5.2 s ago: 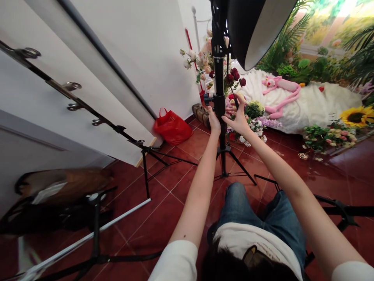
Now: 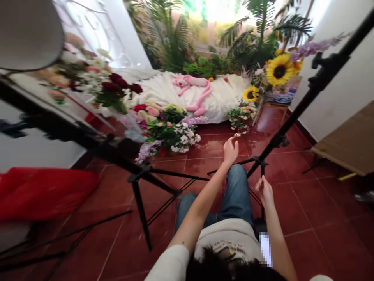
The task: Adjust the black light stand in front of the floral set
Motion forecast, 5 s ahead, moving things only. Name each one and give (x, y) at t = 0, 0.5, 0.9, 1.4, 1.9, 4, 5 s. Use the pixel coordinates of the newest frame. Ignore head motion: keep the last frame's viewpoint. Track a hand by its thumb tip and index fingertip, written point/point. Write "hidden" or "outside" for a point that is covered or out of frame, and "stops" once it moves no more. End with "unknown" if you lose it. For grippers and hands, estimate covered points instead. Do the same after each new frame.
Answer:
black light stand with studio strobe: (283, 131) (292, 118) (293, 117) (293, 117) (293, 116) (288, 124) (288, 123)
left hand: (236, 143)/(235, 138) (293, 117)/(290, 129) (296, 117)/(290, 129) (296, 117)/(290, 129) (296, 117)/(290, 130) (281, 118)/(286, 131) (279, 119)/(287, 133)
right hand: (262, 176)/(260, 184) (279, 177)/(275, 186) (290, 142)/(290, 144) (287, 140)/(292, 148) (281, 144)/(285, 147) (282, 144)/(289, 136) unknown

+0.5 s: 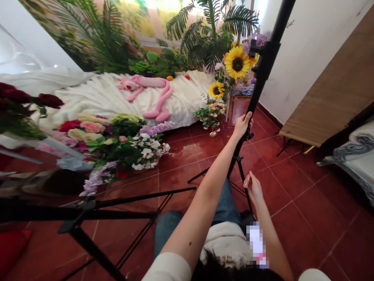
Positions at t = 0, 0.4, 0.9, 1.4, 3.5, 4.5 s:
black light stand with studio strobe: (251, 109) (251, 109) (251, 109) (251, 108) (248, 116) (247, 115)
left hand: (251, 109)/(252, 121) (253, 108)/(251, 121) (253, 108)/(251, 121) (253, 108)/(251, 122) (242, 111)/(249, 123) (240, 112)/(250, 125)
right hand: (250, 171)/(249, 180) (254, 134)/(253, 136) (251, 132)/(256, 139) (247, 137)/(251, 140) (247, 138)/(252, 128) unknown

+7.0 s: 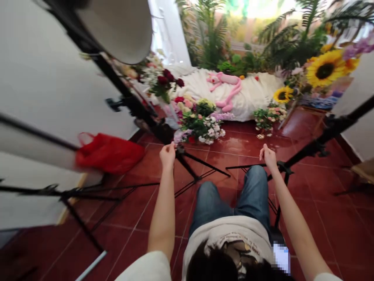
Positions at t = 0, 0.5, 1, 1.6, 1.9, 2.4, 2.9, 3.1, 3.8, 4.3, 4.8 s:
black light stand with reflector lamp: (140, 112) (142, 111) (146, 110) (146, 110) (147, 111) (147, 110) (144, 108) (140, 104) (140, 108) (143, 108) (144, 106)
left hand: (173, 143)/(174, 146) (153, 122)/(152, 123) (155, 123)/(152, 124) (152, 123)/(150, 123) (153, 123)/(151, 124) (153, 124)/(151, 123) (156, 126)/(148, 122) (155, 124)/(149, 121) stops
right hand: (265, 144)/(261, 155) (177, 131)/(184, 140) (155, 117)/(160, 123) (160, 122)/(159, 118) (161, 125)/(158, 118) (161, 118)/(159, 117) (134, 123)/(144, 123) (126, 116)/(136, 115) (86, 67)/(105, 63) (159, 134)/(158, 125) (162, 133)/(160, 118)

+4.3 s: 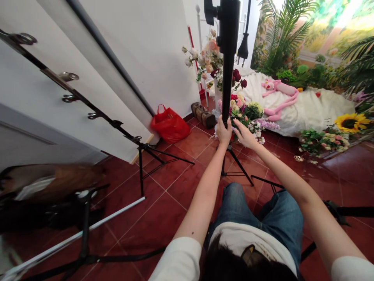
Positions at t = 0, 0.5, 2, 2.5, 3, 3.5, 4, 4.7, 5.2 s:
black light stand with reflector lamp: (226, 103) (227, 100) (226, 101) (225, 101) (225, 101) (228, 103) (234, 108) (296, 152) (296, 152)
black light stand with studio strobe: (338, 212) (338, 212) (338, 212) (338, 212) (338, 212) (338, 212) (338, 212) (338, 212) outside
left hand: (229, 119)/(224, 115) (228, 119)/(223, 115) (228, 119)/(224, 116) (229, 119)/(224, 115) (228, 119)/(223, 116) (229, 119)/(224, 116) (228, 121)/(221, 117) outside outside
right hand: (233, 129)/(231, 120) (232, 128)/(234, 115) (226, 114)/(228, 113) (234, 114)/(231, 113) (232, 109)/(236, 117) unknown

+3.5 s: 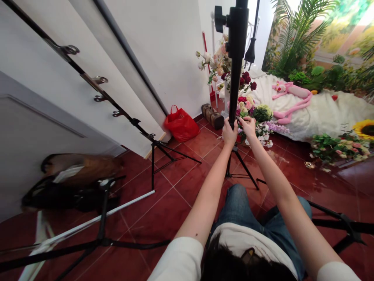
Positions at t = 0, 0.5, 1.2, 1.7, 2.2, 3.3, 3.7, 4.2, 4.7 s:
black light stand with reflector lamp: (233, 105) (237, 109) (311, 161) stops
black light stand with studio strobe: (354, 226) (354, 226) (354, 226) outside outside outside outside outside outside
left hand: (236, 121)/(230, 118) (235, 123)/(228, 118) outside outside outside outside outside outside outside

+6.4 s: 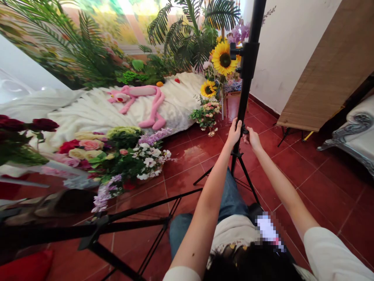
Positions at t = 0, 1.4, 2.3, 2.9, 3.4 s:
black light stand with studio strobe: (242, 108) (242, 107) (242, 109) (237, 128) (237, 128)
left hand: (240, 120)/(241, 118) (240, 119)/(241, 120) (192, 174)/(193, 176) outside outside
right hand: (247, 125)/(245, 135) (244, 126)/(245, 138) (248, 122)/(245, 140) (190, 152)/(198, 162) (78, 208)/(104, 212)

